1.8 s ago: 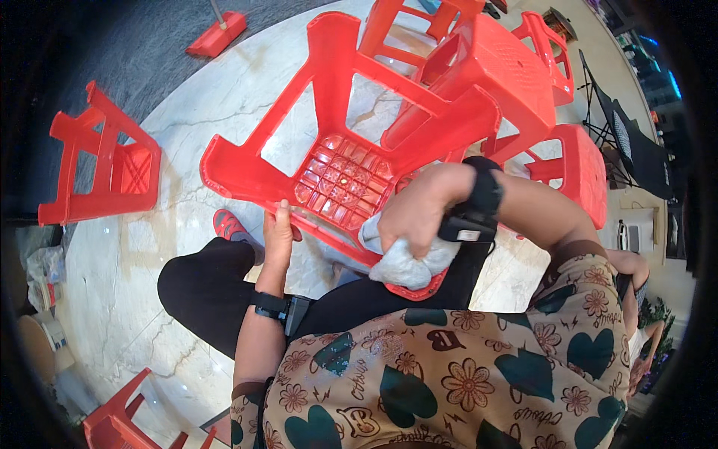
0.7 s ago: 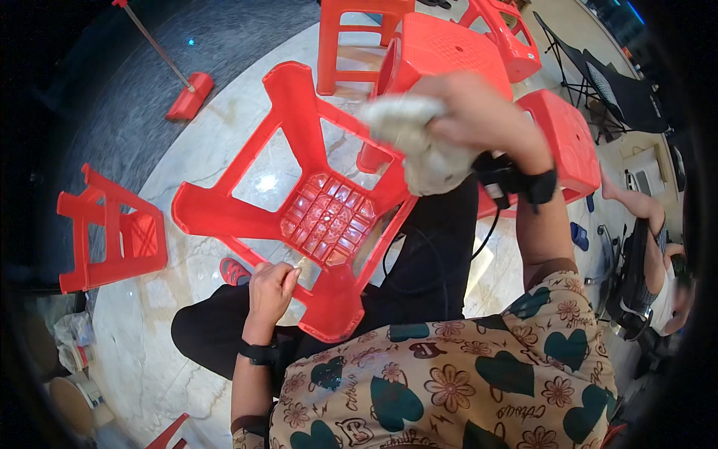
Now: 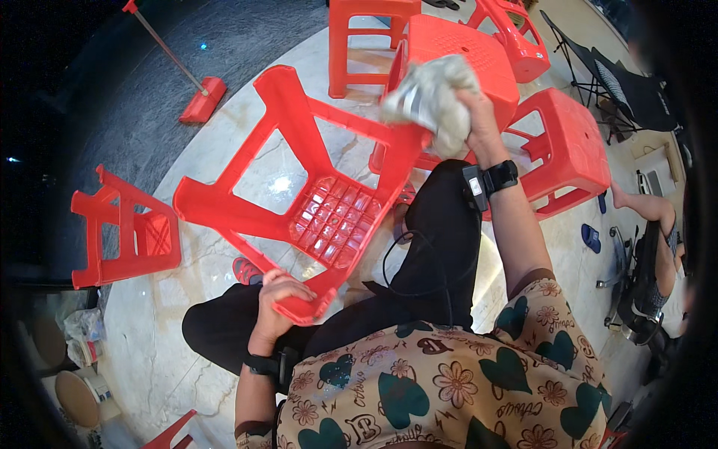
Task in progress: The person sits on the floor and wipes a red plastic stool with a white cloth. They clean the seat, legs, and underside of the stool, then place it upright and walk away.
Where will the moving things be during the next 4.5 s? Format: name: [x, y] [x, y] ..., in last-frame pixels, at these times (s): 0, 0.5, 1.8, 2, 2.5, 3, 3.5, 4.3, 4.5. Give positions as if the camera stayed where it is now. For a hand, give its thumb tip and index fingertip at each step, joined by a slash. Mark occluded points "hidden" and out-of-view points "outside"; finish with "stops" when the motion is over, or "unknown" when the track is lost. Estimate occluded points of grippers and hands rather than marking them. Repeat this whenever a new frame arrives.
red plastic stool: [314, 202] [270, 190] [236, 197] [235, 201] [236, 202] [232, 203] [239, 202] [247, 188] [248, 195]
white cloth: [432, 101] [380, 63] [223, 216] [260, 222] [295, 210] [240, 196] [302, 212] [270, 225] [304, 218]
left hand: [312, 303]/[306, 302] [206, 260]/[207, 243] [164, 224]/[163, 225] [174, 223]/[172, 229] [186, 206]/[181, 211] [183, 214]/[193, 211] [175, 222]/[190, 209] [165, 234]/[184, 219] [177, 222]/[184, 225]
right hand: [454, 88]/[446, 77] [393, 70]/[393, 39] [247, 233]/[217, 226] [289, 244]/[252, 229] [314, 207]/[279, 191] [267, 214]/[228, 211] [319, 216]/[291, 199] [297, 247]/[265, 236] [316, 224]/[291, 205]

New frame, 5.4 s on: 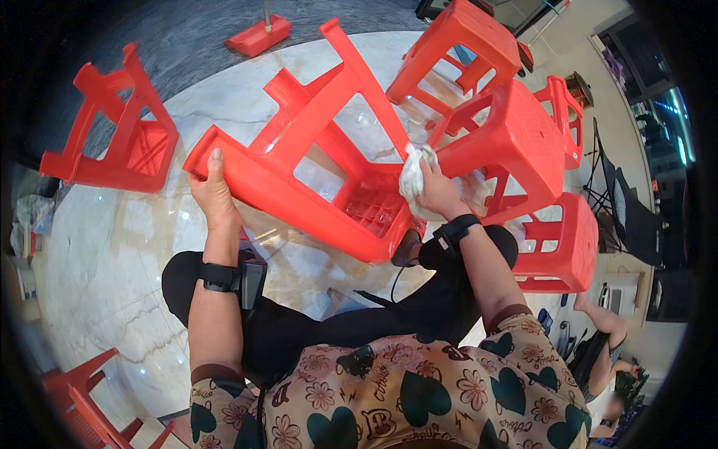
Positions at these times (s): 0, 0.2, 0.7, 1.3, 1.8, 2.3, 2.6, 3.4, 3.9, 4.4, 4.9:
red plastic stool: [316, 163] [325, 161] [324, 163] [317, 165] [315, 166] [308, 162] [304, 155] [310, 159] [299, 166] [309, 161] [302, 184]
white cloth: [418, 182] [431, 193] [367, 114] [357, 245] [441, 170] [406, 198] [400, 194] [387, 215] [394, 186] [366, 232] [407, 162]
left hand: [215, 147]/[205, 147] [226, 142]/[214, 138] [230, 144]/[220, 137] [202, 144]/[199, 142] [197, 148]/[194, 148] [202, 143]/[195, 146] [230, 148]/[207, 154] [324, 241]/[318, 193] [323, 252]/[303, 216] [323, 241]/[309, 205] [305, 261]/[286, 240]
right hand: [418, 195]/[421, 161] [431, 199]/[431, 176] [350, 142]/[363, 90] [379, 269]/[349, 249] [451, 183]/[444, 151] [402, 223]/[401, 190] [396, 213]/[395, 184] [366, 226]/[371, 210] [404, 198]/[396, 169] [360, 254]/[355, 236] [415, 180]/[408, 146]

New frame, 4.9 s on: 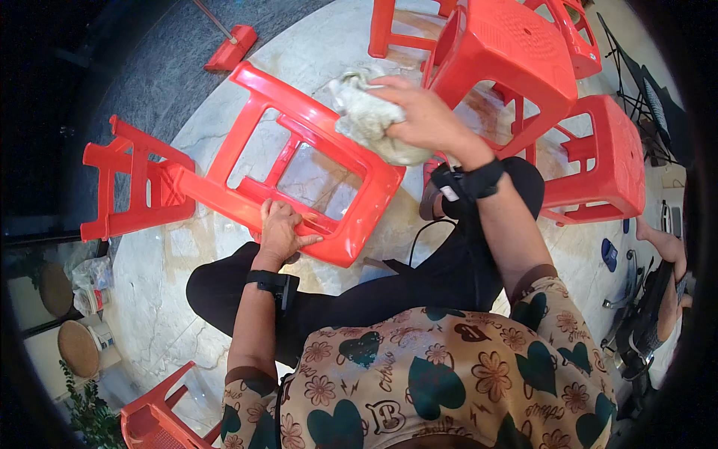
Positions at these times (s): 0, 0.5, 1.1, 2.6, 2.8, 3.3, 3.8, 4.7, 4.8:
red plastic stool: [297, 168] [296, 166] [289, 170] [299, 166] [300, 164] [312, 159] [330, 128] [295, 115] [295, 117]
white cloth: [370, 114] [365, 139] [289, 95] [404, 169] [398, 164] [440, 45] [295, 111] [271, 164] [265, 142]
left hand: [320, 238]/[298, 223] [317, 210]/[308, 216] [317, 215]/[308, 217] [325, 210]/[316, 204] [368, 197]/[355, 192] [246, 124]/[254, 123] [244, 116]/[261, 100] [197, 132]/[212, 122] [199, 133]/[213, 123]
right hand: [386, 129]/[366, 98] [374, 140]/[360, 126] [306, 119]/[290, 91] [412, 179]/[408, 155] [410, 173]/[407, 152] [439, 75]/[452, 48] [319, 169]/[285, 108] [302, 205]/[253, 168] [286, 178]/[247, 132]

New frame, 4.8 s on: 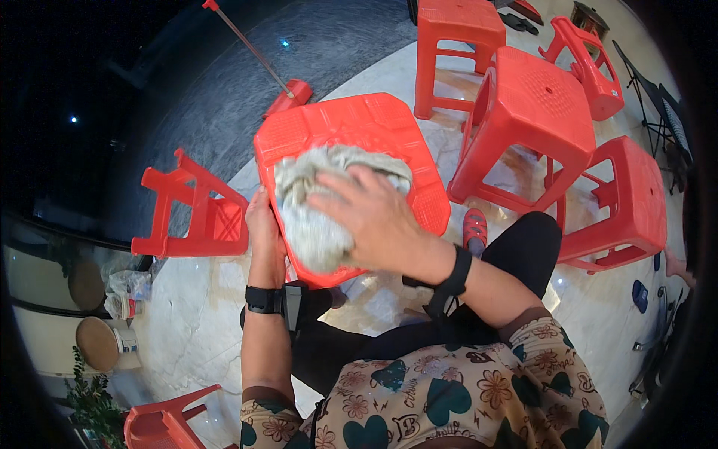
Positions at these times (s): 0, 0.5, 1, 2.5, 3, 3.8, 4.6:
red plastic stool: [350, 180] [355, 194] [364, 208] [360, 208] [349, 218] [352, 196] [354, 208]
white cloth: [331, 204] [427, 167] [403, 140] [372, 172] [457, 199] [414, 199] [400, 160]
left hand: [266, 185]/[279, 178] [285, 184]/[298, 179] [275, 204]/[289, 194] [274, 210]/[286, 199] [257, 234]/[271, 222] [352, 255]/[361, 253] [343, 262]/[312, 263]
right hand: [346, 234]/[318, 196] [442, 208]/[431, 166] [428, 165]/[425, 130] [394, 211]/[377, 180] [444, 185]/[439, 172] [416, 235]/[406, 209] [413, 177]/[406, 146]

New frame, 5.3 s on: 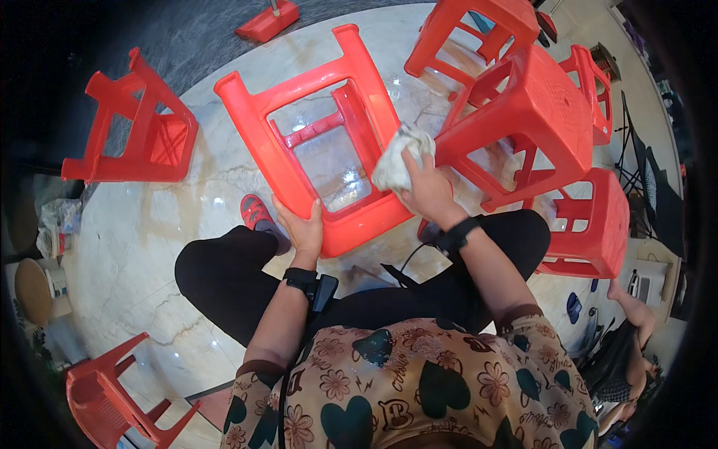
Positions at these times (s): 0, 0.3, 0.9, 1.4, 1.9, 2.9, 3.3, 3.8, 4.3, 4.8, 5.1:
red plastic stool: [323, 148] [324, 150] [325, 153] [323, 151] [330, 149] [349, 140] [348, 138] [340, 142] [305, 146] [324, 150] [309, 160]
white cloth: [402, 159] [419, 211] [364, 77] [266, 109] [311, 79] [416, 127] [434, 178] [429, 180] [404, 147] [362, 195] [411, 155]
left hand: [319, 202]/[270, 195] [321, 200]/[272, 193] [324, 207]/[274, 198] [323, 205]/[274, 198] [326, 198]/[279, 186] [331, 194]/[286, 179] [333, 191]/[287, 177] [392, 229]/[382, 189] [328, 179]/[329, 180] [278, 186]/[299, 181] [262, 203]/[279, 196]
right hand: [402, 192]/[406, 150] [429, 237]/[416, 200] [374, 110]/[373, 70] [282, 126]/[257, 115] [335, 97]/[319, 78] [427, 169]/[435, 133] [431, 200]/[427, 169] [423, 203]/[417, 180] [429, 163]/[420, 141] [374, 220]/[377, 193] [422, 162]/[421, 138]

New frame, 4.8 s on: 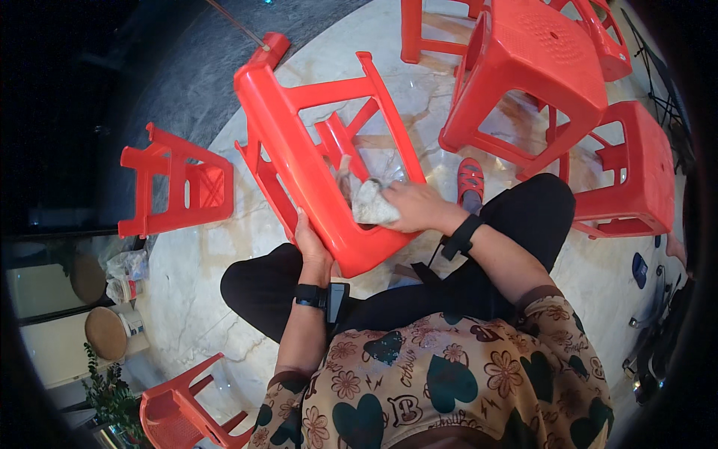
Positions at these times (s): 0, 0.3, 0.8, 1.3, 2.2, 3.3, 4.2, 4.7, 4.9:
red plastic stool: [331, 166] [323, 178] [319, 176] [323, 169] [323, 168] [342, 189] stops
white cloth: [370, 200] [399, 152] [381, 152] [382, 199] [436, 114] [386, 117] [407, 181] [371, 102] [381, 123]
left hand: [297, 208]/[317, 199] [290, 225]/[305, 215] [302, 214]/[281, 215] [309, 205]/[288, 208] [314, 217]/[296, 215] [317, 222]/[279, 218] [319, 216]/[281, 218] stops
right hand: [386, 221]/[385, 195] [410, 155]/[407, 131] [405, 206]/[388, 172] [393, 247]/[373, 224] [451, 123]/[459, 79] [407, 133]/[384, 98] [414, 183]/[389, 154] [385, 121]/[358, 87] [398, 142]/[371, 105]

